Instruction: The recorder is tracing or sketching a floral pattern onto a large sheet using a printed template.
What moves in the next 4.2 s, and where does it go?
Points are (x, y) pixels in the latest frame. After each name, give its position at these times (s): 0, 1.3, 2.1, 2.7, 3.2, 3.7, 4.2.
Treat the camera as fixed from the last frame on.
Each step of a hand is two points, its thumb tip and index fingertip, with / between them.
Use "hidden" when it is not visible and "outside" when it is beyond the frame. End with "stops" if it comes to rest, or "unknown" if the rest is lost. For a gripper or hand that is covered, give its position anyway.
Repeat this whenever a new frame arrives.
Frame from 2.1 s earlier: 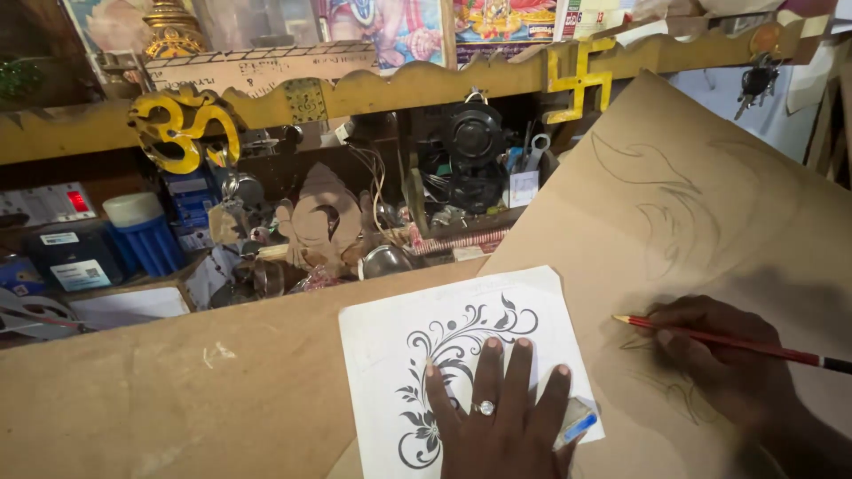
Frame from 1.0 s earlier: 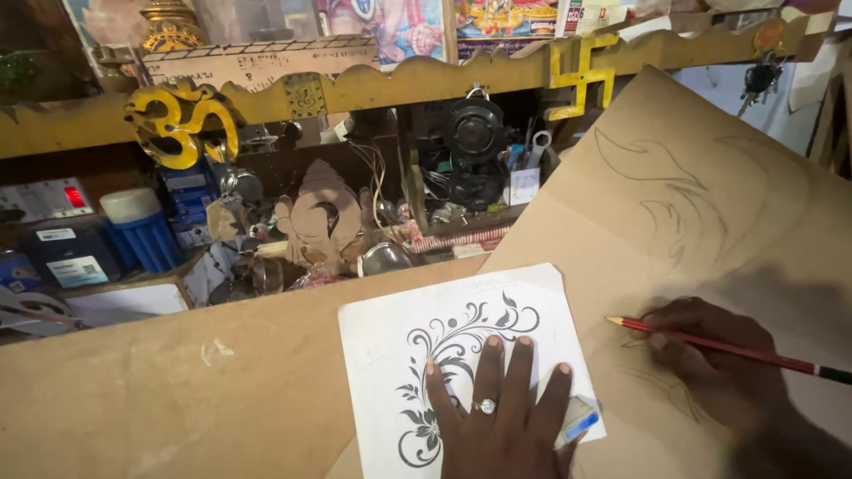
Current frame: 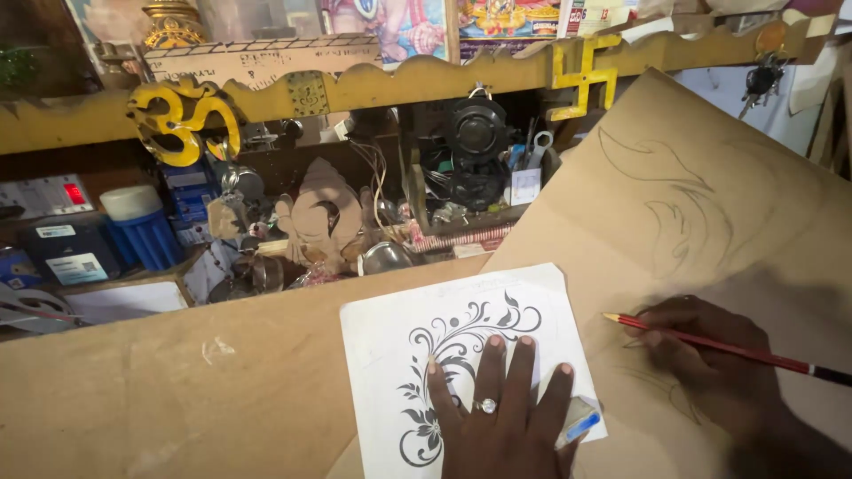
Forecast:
red pencil: (729, 347) (714, 345) (709, 343) (706, 344) (706, 345) (705, 344) (684, 370)
white printed floral template: (466, 373) (431, 361) (427, 352) (431, 331) (430, 329) (424, 321) (397, 318)
eraser with blue sleeve: (579, 420) (539, 391) (531, 384) (528, 384) (527, 383) (513, 378) (490, 367)
left hand: (579, 444)/(560, 373) (539, 411)/(519, 350) (529, 402)/(504, 347) (526, 399)/(498, 345) (526, 401)/(499, 346) (517, 393)/(490, 338) (493, 388)/(468, 329)
right hand: (654, 339)/(645, 325) (656, 341)/(647, 327) (652, 340)/(644, 324) (652, 340)/(644, 327) (653, 340)/(644, 326) (651, 339)/(643, 324) (616, 365)/(614, 350)

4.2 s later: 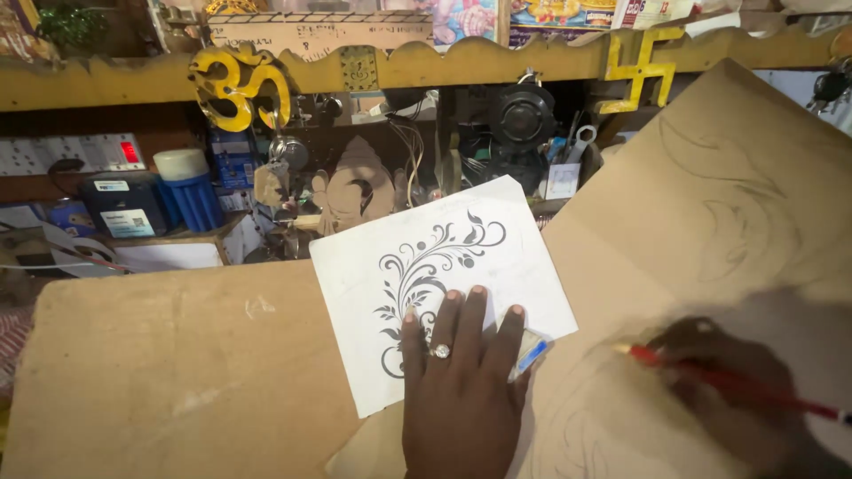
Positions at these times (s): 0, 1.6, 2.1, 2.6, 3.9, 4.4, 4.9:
red pencil: (743, 383) hidden (735, 222) (729, 224) (721, 281) (739, 402) (654, 447)
large brown sketch sheet: (684, 293) hidden (657, 318) (656, 316) (652, 312) stops

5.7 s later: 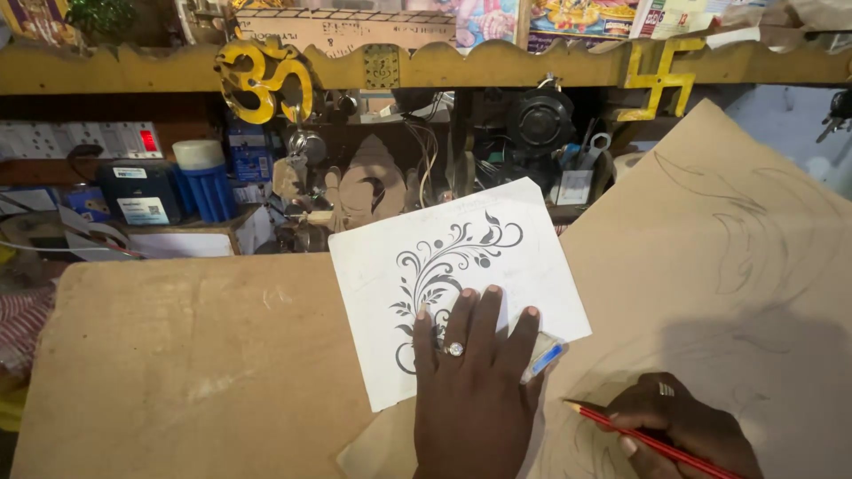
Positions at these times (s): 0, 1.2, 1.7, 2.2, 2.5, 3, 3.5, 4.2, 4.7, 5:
red pencil: (662, 446) (674, 455) (684, 453) (681, 466) (678, 463) (676, 465) (677, 466) (672, 472) (673, 469) outside
right hand: (626, 426)/(621, 422) (623, 434)/(620, 423) (624, 435)/(622, 420) (621, 443)/(616, 428) (616, 443)/(615, 430) (619, 443)/(614, 434) (619, 443)/(614, 433) (620, 451)/(610, 438) (611, 449)/(611, 438) (612, 449)/(609, 440)

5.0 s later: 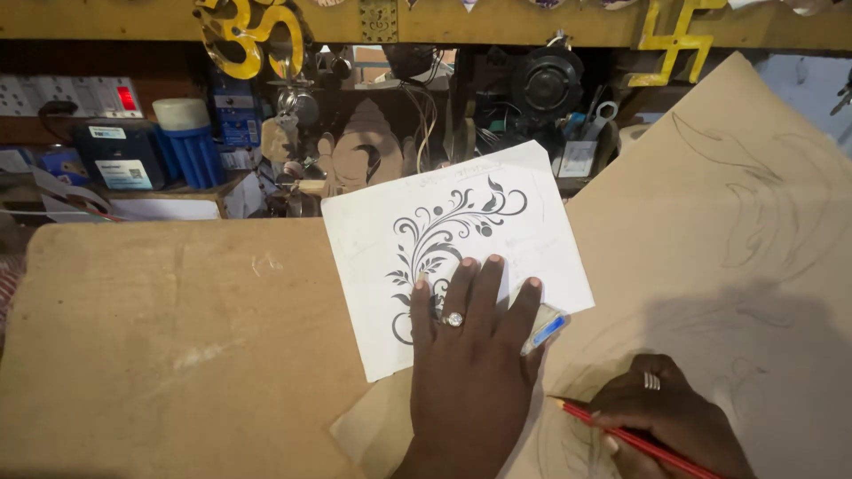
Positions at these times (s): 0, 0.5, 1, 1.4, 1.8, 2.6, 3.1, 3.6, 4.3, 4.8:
red pencil: (666, 456) (669, 448) (672, 440) (707, 408) (708, 409) (691, 421) (720, 398) (713, 409) (735, 371) (735, 368)
right hand: (610, 425)/(607, 417) (609, 418)/(608, 409) (614, 415)/(612, 403) (629, 385)/(628, 361) (628, 387)/(628, 364) (621, 401)/(617, 385) (638, 375)/(638, 350) (636, 384)/(634, 358) (655, 347)/(655, 326) (655, 343)/(655, 323)

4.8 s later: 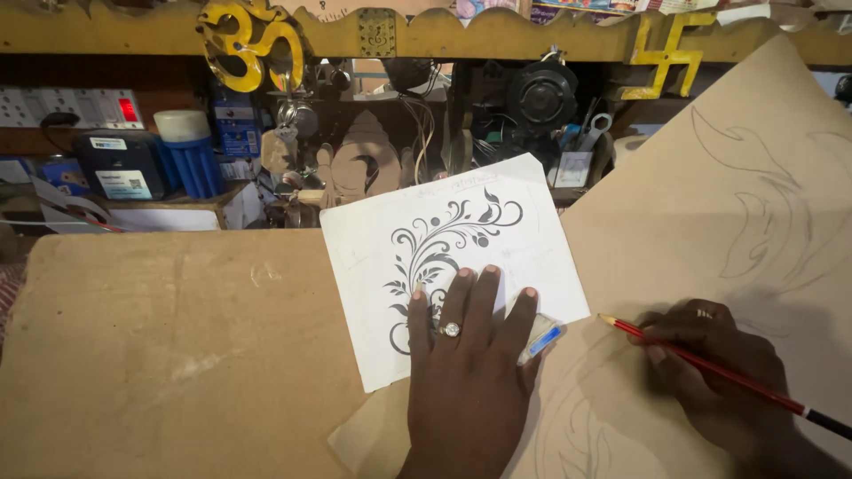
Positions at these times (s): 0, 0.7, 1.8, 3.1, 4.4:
red pencil: (729, 375) (729, 376) (722, 407) (732, 390) (755, 324)
right hand: (651, 350)/(651, 331) (651, 352)/(652, 331) (651, 390)/(644, 367) (652, 363)/(652, 342) (683, 300)/(678, 288)

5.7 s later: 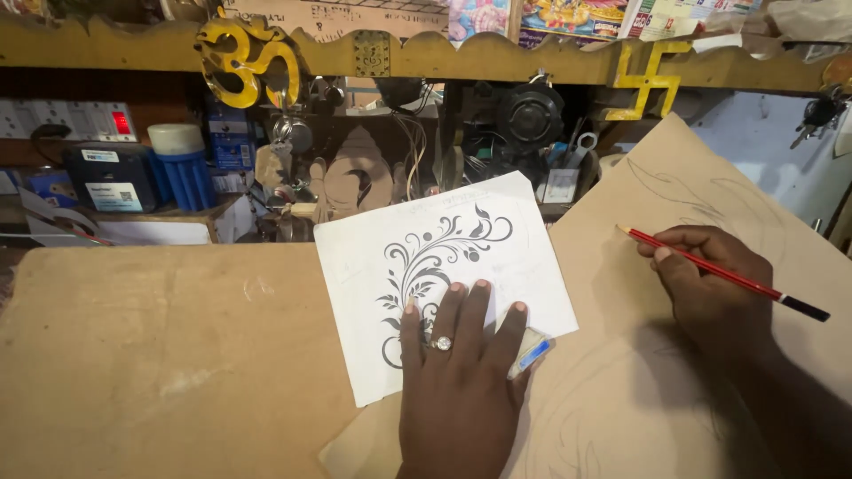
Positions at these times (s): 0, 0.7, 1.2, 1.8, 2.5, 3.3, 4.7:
red pencil: (723, 273) (724, 269) (721, 269) (723, 275) (731, 285) (742, 319) (724, 377)
right hand: (664, 251)/(658, 244) (669, 249)/(662, 240) (665, 250)/(658, 242) (664, 256)/(652, 252) (671, 272)/(659, 266) (674, 304)/(660, 297) (645, 366)/(638, 353)

